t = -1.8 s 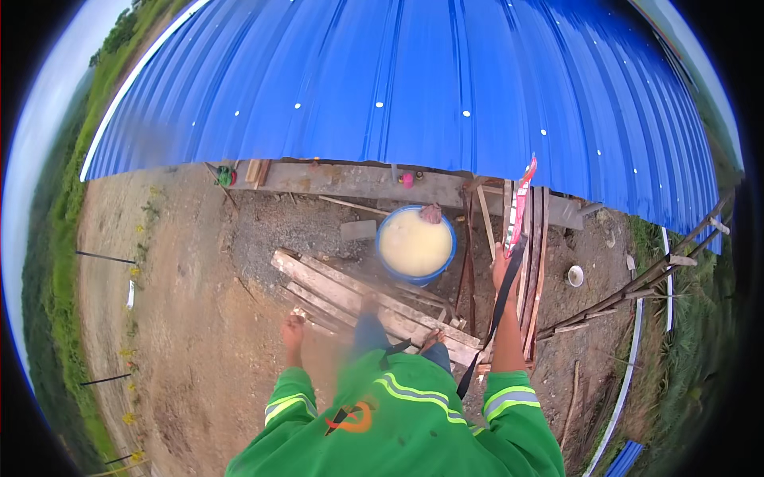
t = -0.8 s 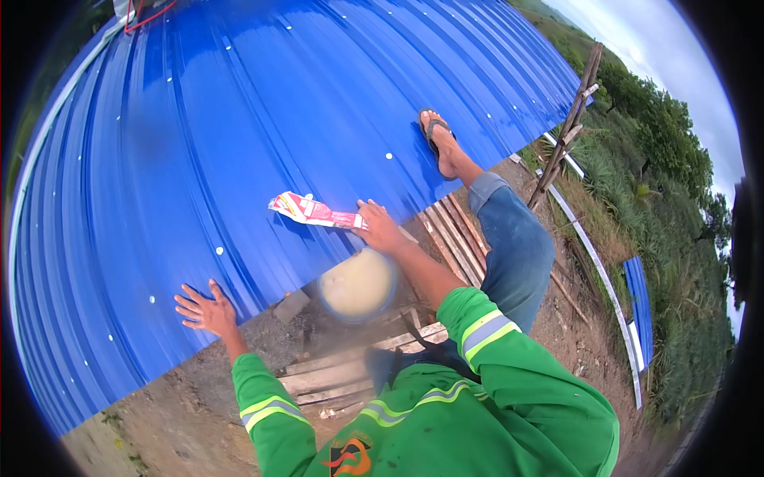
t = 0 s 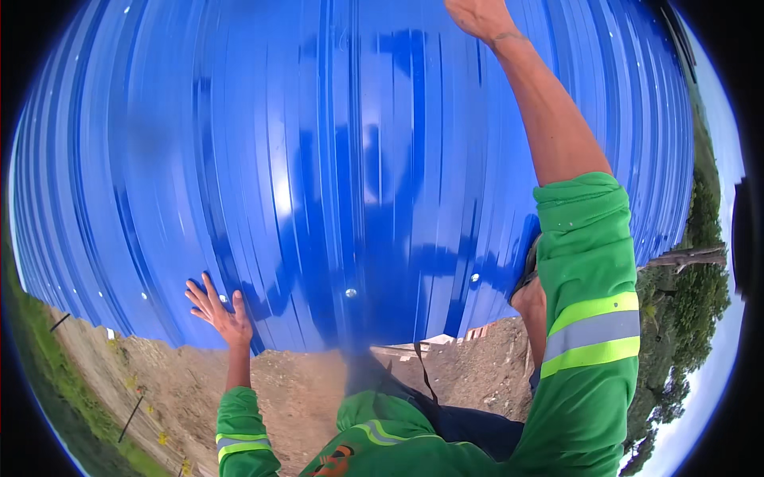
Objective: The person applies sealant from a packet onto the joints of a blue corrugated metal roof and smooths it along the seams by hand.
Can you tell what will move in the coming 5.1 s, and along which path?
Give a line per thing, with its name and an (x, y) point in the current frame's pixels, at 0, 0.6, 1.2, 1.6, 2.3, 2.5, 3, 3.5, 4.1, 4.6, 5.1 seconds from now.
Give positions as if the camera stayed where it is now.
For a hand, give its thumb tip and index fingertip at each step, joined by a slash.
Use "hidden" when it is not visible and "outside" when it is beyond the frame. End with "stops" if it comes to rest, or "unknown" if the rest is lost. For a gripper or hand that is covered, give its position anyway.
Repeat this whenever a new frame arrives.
red and white sealant packet: (321, 120) (297, 16) (264, 28) hidden hidden hidden hidden hidden hidden hidden hidden
left hand: (238, 290)/(203, 276) (256, 298)/(214, 288) (292, 311)/(254, 293) (310, 473)/(316, 453) unknown
right hand: outside (328, 16)/(317, 0) (327, 9)/outside unknown

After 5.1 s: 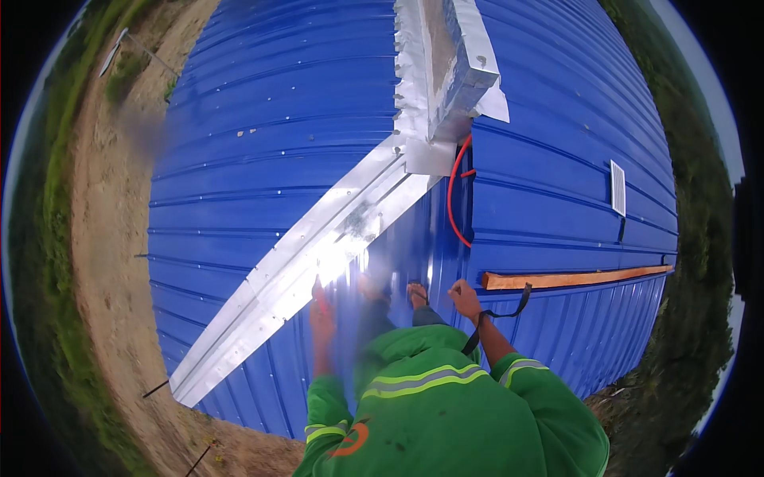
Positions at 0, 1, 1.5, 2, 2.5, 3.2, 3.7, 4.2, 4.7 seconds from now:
red and white sealant packet: (320, 306) (277, 269) (245, 209) (248, 285) (230, 163) (198, 92) (215, 105) (188, 58) (235, 31)
left hand: (331, 307)/(323, 302) (294, 283)/(289, 279) (258, 223)/(251, 219) (263, 293)/(267, 302) (232, 171)/(227, 174) (199, 100)/(200, 101) (212, 114)/(216, 115) (187, 64)/(191, 66) (208, 92)/(208, 99)
right hand: (448, 292)/(454, 290) (478, 329)/(477, 329) (463, 303)/(462, 304) (480, 280)/(484, 280) (449, 298)/(453, 299) (383, 253)/(393, 253) (329, 251)/(330, 254) (287, 179)/(292, 183) (293, 171)/(296, 179)

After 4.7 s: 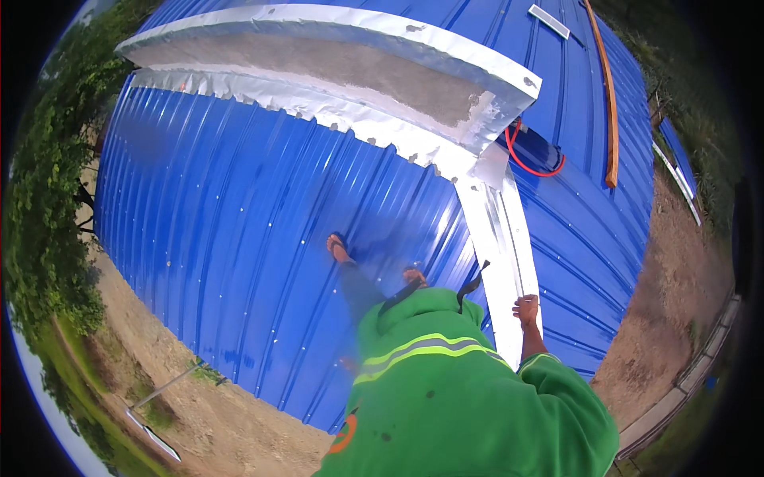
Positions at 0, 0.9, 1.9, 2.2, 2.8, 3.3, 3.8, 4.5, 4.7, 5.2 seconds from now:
red and white sealant packet: (299, 326) (285, 184) (381, 164) (359, 144) (364, 140) (367, 153) (369, 147) (371, 149) (372, 151) (364, 144)
left hand: (343, 368)/(345, 369) (286, 190)/(292, 193) (374, 164)/(379, 173) (360, 147)/(362, 148) (367, 140)/(372, 145) (370, 151)/(377, 146) (371, 147)/(371, 153) (373, 148)/(376, 151) (374, 151)/(376, 152) (366, 144)/(366, 147)
right hand: (519, 297)/(524, 297) (432, 258)/(443, 249) (389, 187)/(392, 183) (394, 183)/(398, 174) (388, 182)/(394, 172) (391, 173)/(396, 162) (389, 167)/(393, 157) (381, 157)/(382, 150) (383, 157)/(383, 152) (397, 168)/(396, 163)

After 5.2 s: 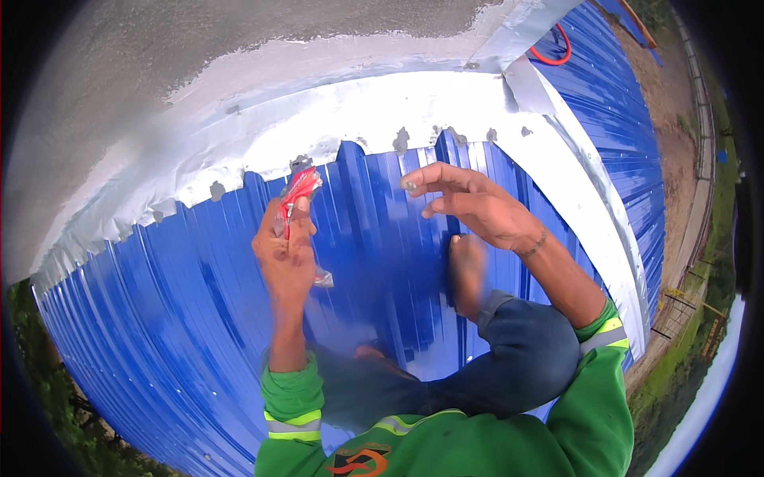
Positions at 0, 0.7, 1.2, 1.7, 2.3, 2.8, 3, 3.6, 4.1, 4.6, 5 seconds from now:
red and white sealant packet: (296, 203) (256, 242) (269, 233) (276, 242) (282, 249) (285, 247) (285, 248) (293, 243) (335, 232) (336, 231) (295, 234)
left hand: (302, 199)/(306, 202) (262, 236)/(265, 244) (276, 229)/(277, 233) (282, 235)/(282, 251) (288, 240)/(283, 240) (289, 240)/(288, 252) (290, 241)/(289, 256) (302, 240)/(299, 244) (340, 228)/(345, 233) (336, 234)/(335, 226) (299, 230)/(300, 228)
right hand: (442, 210)/(417, 192) (459, 145)/(447, 121) (472, 146)/(456, 125) (461, 145)/(446, 124) (464, 152)/(454, 126) (463, 141)/(448, 121) (467, 144)/(447, 123) (481, 147)/(475, 120) (403, 223)/(371, 200) (386, 232)/(358, 212) (431, 196)/(411, 180)

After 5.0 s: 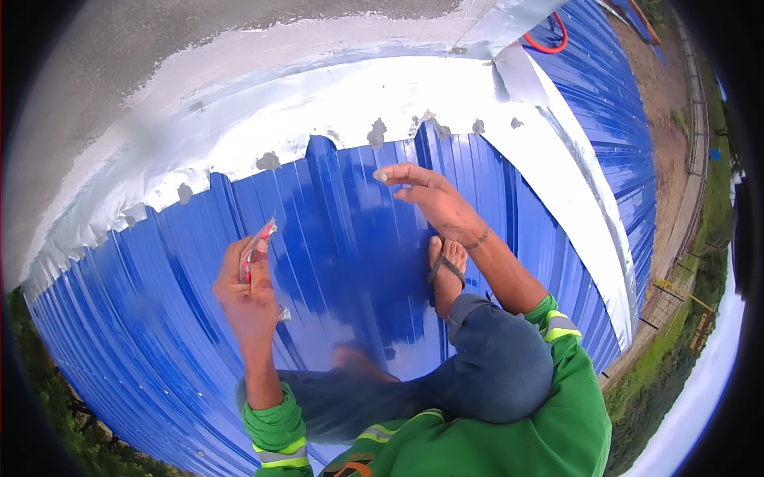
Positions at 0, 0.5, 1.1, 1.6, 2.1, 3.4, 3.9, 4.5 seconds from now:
red and white sealant packet: (254, 250) (251, 266) (255, 273) (255, 269) (260, 269) (277, 255) (268, 262) (234, 265)
left hand: (258, 246)/(259, 242) (256, 262)/(260, 263) (261, 266)/(264, 265) (261, 262)/(264, 261) (264, 265)/(269, 261) (277, 251)/(288, 256) (269, 266)/(272, 257) (234, 257)/(239, 261)
right hand: (407, 199)/(385, 181) (437, 151)/(434, 118) (442, 154)/(433, 122) (457, 138)/(434, 113) (452, 154)/(439, 123) (395, 195)/(355, 161) (331, 260)/(290, 240) (405, 185)/(382, 169)

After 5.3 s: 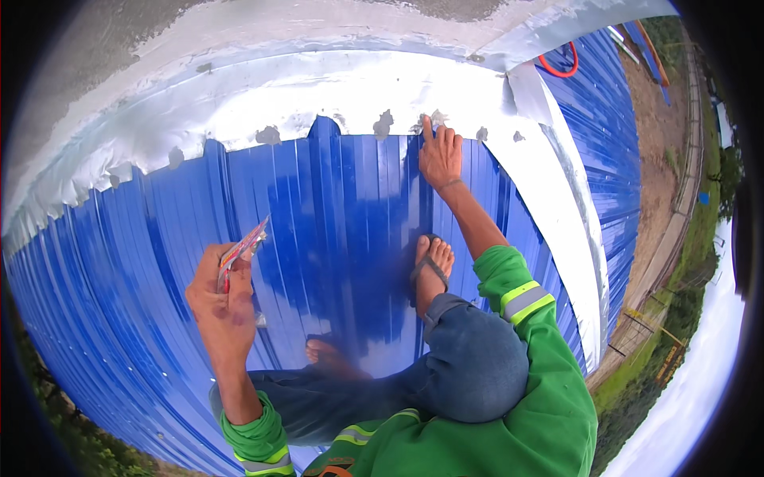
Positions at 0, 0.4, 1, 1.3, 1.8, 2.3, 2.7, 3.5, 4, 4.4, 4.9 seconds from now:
red and white sealant packet: (239, 253) (237, 261) (247, 260) (247, 262) (253, 262) (255, 265) (251, 266) (257, 270) (252, 279) stops
left hand: (244, 254)/(245, 258) (236, 269)/(241, 268) (244, 269)/(245, 268) (245, 269)/(244, 269) (248, 274)/(248, 271) (248, 275)/(246, 274) (243, 277)/(242, 275) (251, 281)/(249, 277) (246, 290)/(244, 288) stops
right hand: (427, 147)/(429, 119) (427, 154)/(431, 126) (431, 153)/(430, 123) (442, 149)/(435, 122) (439, 147)/(428, 118) (442, 151)/(431, 124) (450, 149)/(437, 119) (450, 149)/(435, 120) (441, 155)/(442, 121) (434, 149)/(433, 122) (440, 155)/(438, 129)

